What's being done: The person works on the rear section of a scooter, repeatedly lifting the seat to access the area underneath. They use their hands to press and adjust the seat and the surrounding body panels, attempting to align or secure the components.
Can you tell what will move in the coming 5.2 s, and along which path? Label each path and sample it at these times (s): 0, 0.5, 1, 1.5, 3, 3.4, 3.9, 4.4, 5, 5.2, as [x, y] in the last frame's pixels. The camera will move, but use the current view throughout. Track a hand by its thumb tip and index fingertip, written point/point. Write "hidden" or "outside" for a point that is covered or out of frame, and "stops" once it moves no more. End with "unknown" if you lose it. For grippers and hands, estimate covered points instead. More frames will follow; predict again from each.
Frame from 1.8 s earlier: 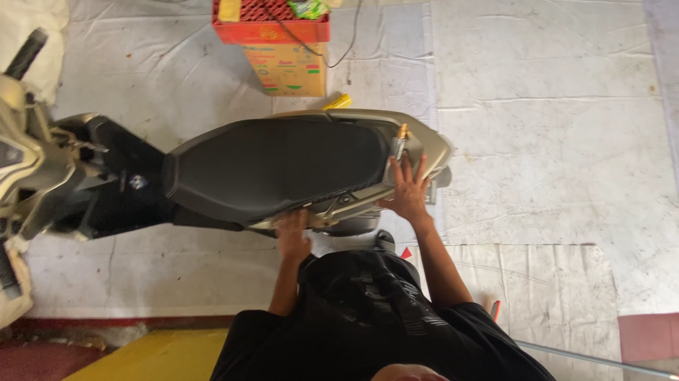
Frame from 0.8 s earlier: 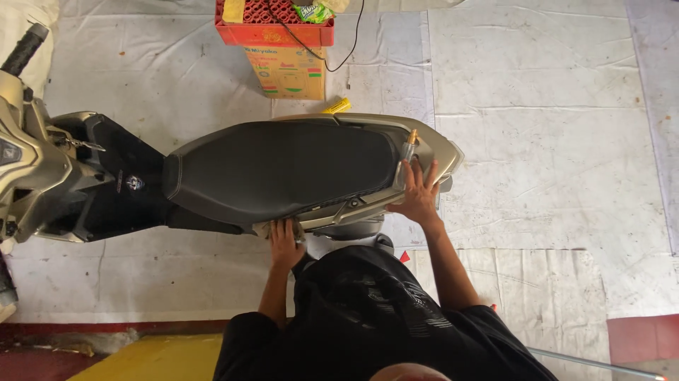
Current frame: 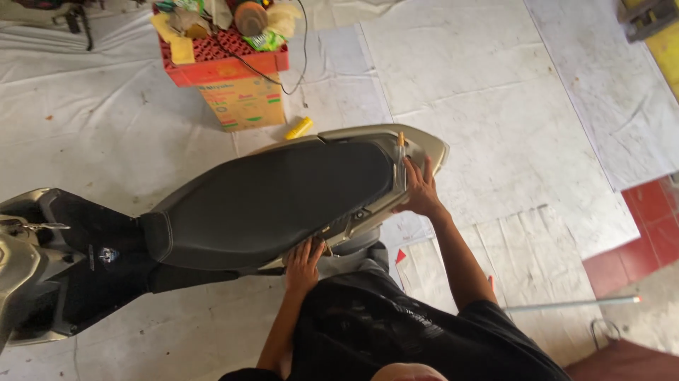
small grey-brown cloth: [304, 249] [321, 248] [278, 272] [294, 257] [308, 251] [291, 260] [269, 274] [319, 250] [300, 262] [297, 264]
left hand: [313, 261]/[323, 239] [351, 252]/[327, 230] [325, 259]/[290, 249] [322, 262]/[307, 237] [321, 255]/[313, 235] [322, 253]/[301, 239] [297, 269]/[278, 250] [328, 262]/[326, 236] [307, 269]/[315, 247] [315, 269]/[318, 245]
right hand: [393, 215]/[406, 158] [384, 223]/[392, 169] [384, 222]/[386, 175] [383, 215]/[390, 166] [376, 219]/[379, 170] [375, 223]/[374, 178] [379, 224]/[378, 179] [383, 222]/[381, 177] [387, 217]/[396, 170] [385, 218]/[396, 170]

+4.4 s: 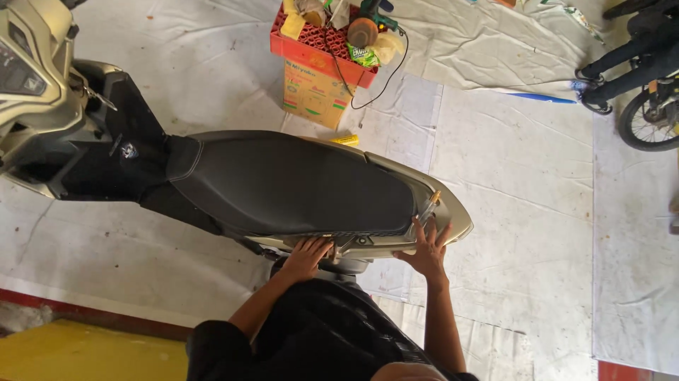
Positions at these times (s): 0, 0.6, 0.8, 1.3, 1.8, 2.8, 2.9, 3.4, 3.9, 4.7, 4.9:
small grey-brown cloth: [318, 248] [295, 248] [291, 248] [300, 238] [299, 244] [328, 239] [325, 237] [314, 234] [317, 234] [303, 230] [304, 230]
left hand: [319, 263]/[333, 239] [296, 258]/[316, 243] [303, 263]/[319, 243] [313, 251]/[323, 230] [324, 256]/[325, 235] [328, 251]/[346, 235] [322, 251]/[341, 235] [320, 246]/[337, 230] [327, 245]/[323, 222] [320, 234]/[311, 216] [323, 238]/[322, 219]
right hand: [391, 257]/[413, 217] [397, 255]/[430, 219] [395, 255]/[430, 218] [390, 247]/[425, 212] [389, 249]/[420, 215] [386, 247]/[421, 211] [385, 246]/[421, 209] [385, 243]/[421, 210] [390, 243]/[415, 209] [404, 242]/[429, 209] [402, 243]/[429, 210]

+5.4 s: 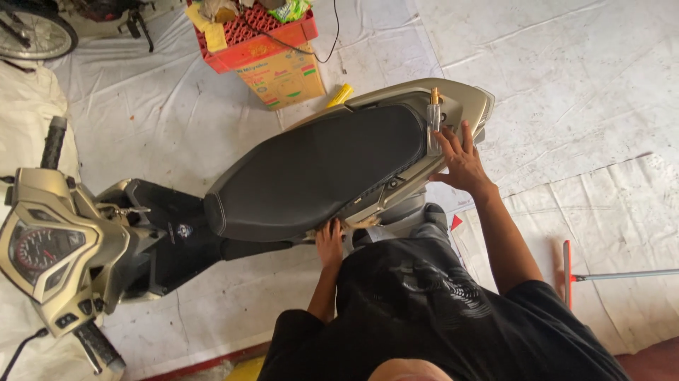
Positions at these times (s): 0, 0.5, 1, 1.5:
small grey-brown cloth: [330, 229] [349, 224] [329, 223] [324, 233]
left hand: [341, 228]/[337, 213] [371, 231]/[359, 207] [357, 226]/[331, 213] [350, 233]/[329, 219]
right hand: [429, 183]/[434, 130] [425, 185]/[431, 134] [421, 176]/[423, 124] [423, 179]/[421, 126]

